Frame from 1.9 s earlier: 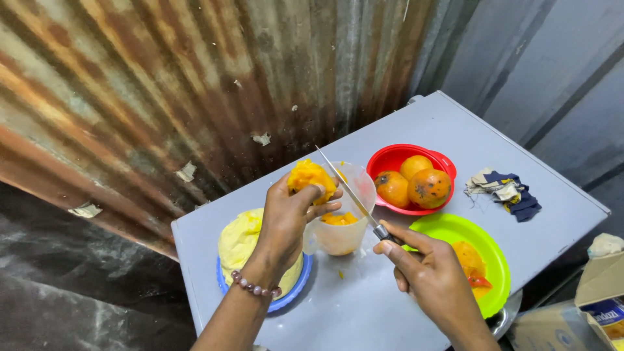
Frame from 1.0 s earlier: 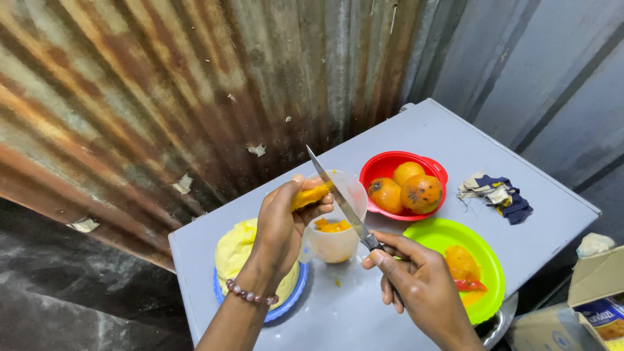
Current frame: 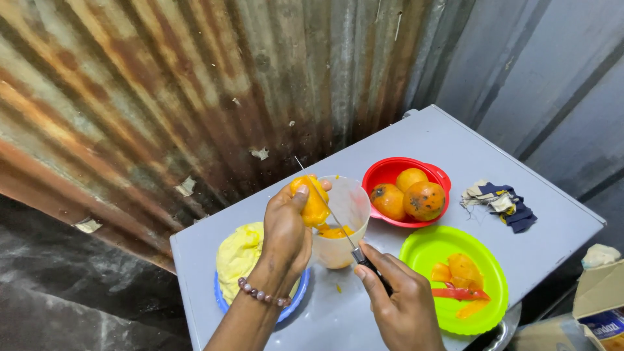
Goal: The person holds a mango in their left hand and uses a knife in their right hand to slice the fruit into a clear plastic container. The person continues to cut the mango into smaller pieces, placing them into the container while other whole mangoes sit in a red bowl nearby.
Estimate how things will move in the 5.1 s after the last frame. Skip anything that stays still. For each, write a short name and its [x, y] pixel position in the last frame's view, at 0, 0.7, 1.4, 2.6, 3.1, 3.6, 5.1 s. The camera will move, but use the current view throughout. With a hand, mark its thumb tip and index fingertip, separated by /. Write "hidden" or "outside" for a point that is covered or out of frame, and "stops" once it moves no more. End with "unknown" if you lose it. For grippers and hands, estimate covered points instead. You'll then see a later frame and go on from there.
peeled mango: [311, 199] [313, 202] [314, 201] [311, 196] [311, 200] [312, 195] [333, 202]
black-handled knife: [345, 234] [336, 224] [336, 219] [355, 218] [380, 263] [416, 294] [367, 220]
left hand: [304, 187]/[313, 180] [307, 186]/[321, 182] [310, 186]/[322, 182] [318, 197]/[324, 187] [310, 204]/[315, 189] [314, 192]/[320, 179] [328, 208]/[338, 206]
right hand: [359, 270]/[361, 245] [350, 264]/[352, 237] [349, 256]/[351, 231] [367, 242]/[360, 237] [406, 284]/[404, 289] [453, 332]/[450, 326] [383, 270]/[389, 239]

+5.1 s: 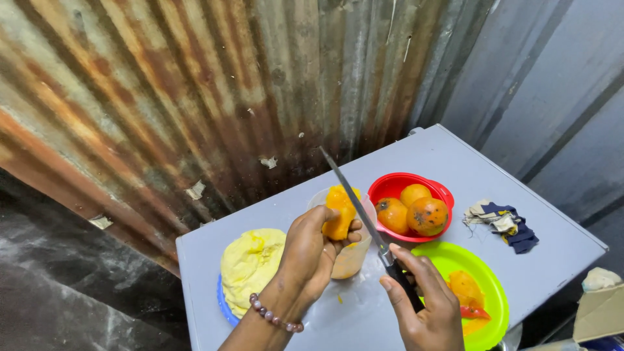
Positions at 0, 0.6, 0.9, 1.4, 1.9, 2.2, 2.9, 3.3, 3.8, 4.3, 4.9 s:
black-handled knife: [372, 230] [364, 238] [360, 235] [358, 229] [355, 219] [352, 218] [379, 227] [369, 228] [364, 225] [360, 225] [357, 220]
left hand: [336, 216]/[345, 215] [340, 216]/[348, 210] [329, 215]/[343, 210] [329, 210]/[338, 213] [337, 214]/[346, 216] [336, 216]/[346, 212] [335, 205]/[340, 203] [340, 200]/[344, 203] [338, 197]/[343, 204] [336, 199]/[341, 204] [334, 198]/[336, 205]
right hand: [386, 279]/[393, 249] [389, 283]/[388, 252] [386, 281]/[385, 251] [382, 273]/[383, 243] [371, 261]/[373, 232] [364, 261]/[370, 233] [395, 265]/[392, 235] [390, 270]/[389, 240] [377, 266]/[379, 239] [372, 266]/[376, 239] [369, 260]/[372, 236]

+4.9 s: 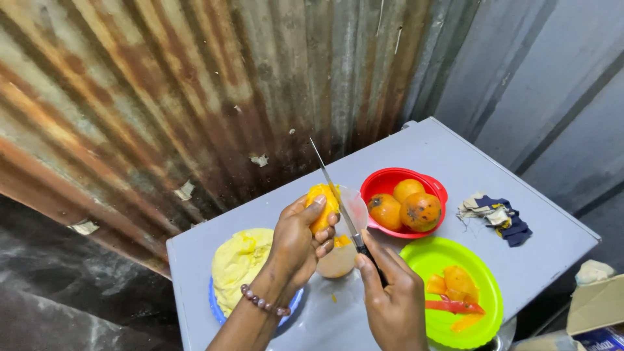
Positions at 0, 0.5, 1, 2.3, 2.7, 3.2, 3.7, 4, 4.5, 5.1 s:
peeled mango: [323, 206] [320, 207] [316, 210] [322, 211] [320, 213] [324, 221] [318, 220] [318, 219] [319, 218] [316, 212]
left hand: [324, 197]/[326, 204] [323, 199]/[321, 206] [322, 204]/[321, 208] [328, 211]/[329, 217] [329, 214]/[326, 220] [332, 219]/[337, 222] [326, 217]/[331, 220] [324, 219]/[331, 223] [321, 219]/[330, 219] [315, 218]/[322, 222]
right hand: [361, 260]/[364, 235] [363, 266]/[363, 239] [375, 262]/[375, 234] [382, 265]/[375, 234] [385, 266]/[377, 235] [372, 254]/[365, 228] [372, 253]/[367, 227] [373, 254]/[367, 228] [374, 247]/[371, 222] [374, 258]/[368, 231]

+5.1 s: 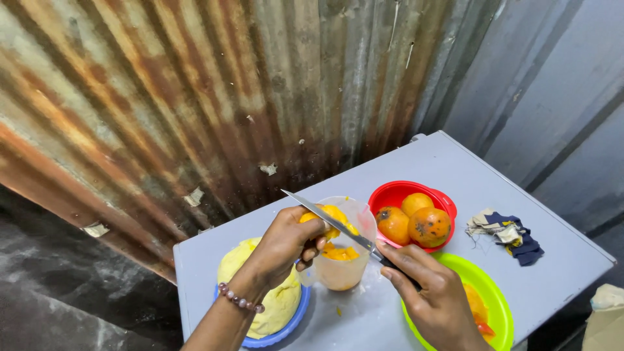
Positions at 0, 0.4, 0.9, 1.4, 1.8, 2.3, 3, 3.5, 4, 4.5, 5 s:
peeled mango: [326, 221] [336, 224] [331, 221] [334, 211] [328, 212] [326, 213] [323, 214] [323, 214] [318, 207] [324, 223] [328, 223]
black-handled knife: [354, 238] [355, 234] [353, 231] [357, 222] [350, 224] stops
left hand: [325, 228]/[331, 232] [334, 230]/[338, 236] [331, 227]/[338, 232] [334, 220]/[341, 222] [331, 219]/[335, 204] [332, 221]/[349, 208] [328, 217]/[346, 217] [324, 216]/[337, 219] [326, 213]/[333, 209] [334, 212]/[340, 217] [336, 210]/[346, 210]
right hand: [383, 271]/[377, 243] [386, 269]/[378, 240] [386, 262]/[376, 233] [385, 259]/[381, 231] [376, 262]/[374, 233] [373, 261]/[371, 235] [377, 263]/[375, 236] [375, 260]/[372, 233] [371, 262]/[372, 235] stops

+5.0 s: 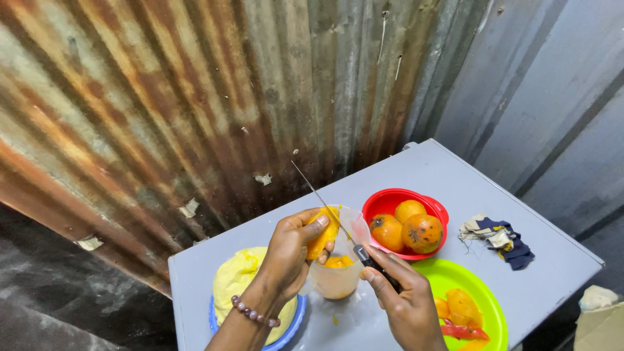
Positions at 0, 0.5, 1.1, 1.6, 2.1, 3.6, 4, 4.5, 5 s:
peeled mango: [323, 231] [324, 234] [317, 237] [319, 234] [315, 222] [318, 240] [313, 240] [317, 242] [319, 240]
black-handled knife: [347, 234] [342, 225] [357, 246] [387, 281] [416, 303] [340, 262] [346, 257] [347, 237] [338, 242]
left hand: [329, 219]/[339, 219] [332, 219]/[341, 219] [320, 225]/[328, 215] [315, 230]/[326, 213] [315, 230]/[322, 208] [332, 256]/[344, 239] [321, 246]/[340, 230] [330, 247]/[337, 242] [331, 243]/[345, 232]
right hand: [362, 271]/[363, 244] [358, 260]/[357, 235] [378, 266]/[379, 272] [413, 306]/[412, 312] [442, 343]/[422, 329] [369, 298]/[362, 264] [374, 291]/[368, 257] [375, 275]/[368, 245] [365, 275]/[357, 245]

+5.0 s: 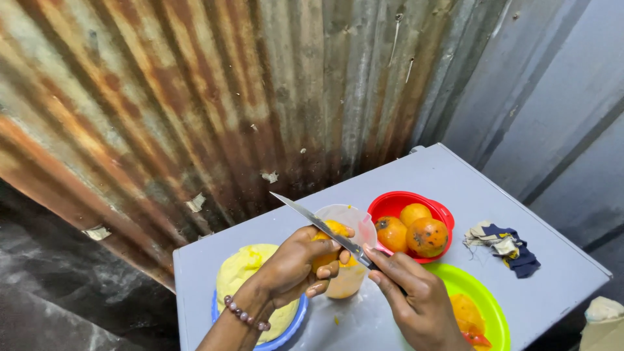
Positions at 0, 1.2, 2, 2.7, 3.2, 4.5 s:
peeled mango: [329, 242] [328, 235] [322, 232] [327, 235] [328, 235] [329, 228]
black-handled knife: [347, 245] [345, 249] [356, 237] [345, 239] [357, 229] [347, 240]
left hand: [340, 245]/[354, 235] [336, 248]/[349, 231] [333, 224]/[331, 232] [326, 226]/[344, 220] [326, 227]/[341, 222] [326, 228]/[338, 208]
right hand: [373, 278]/[366, 248] [371, 280]/[365, 249] [377, 272]/[375, 247] [365, 273]/[362, 246] [371, 263]/[369, 238] [370, 272]/[366, 241]

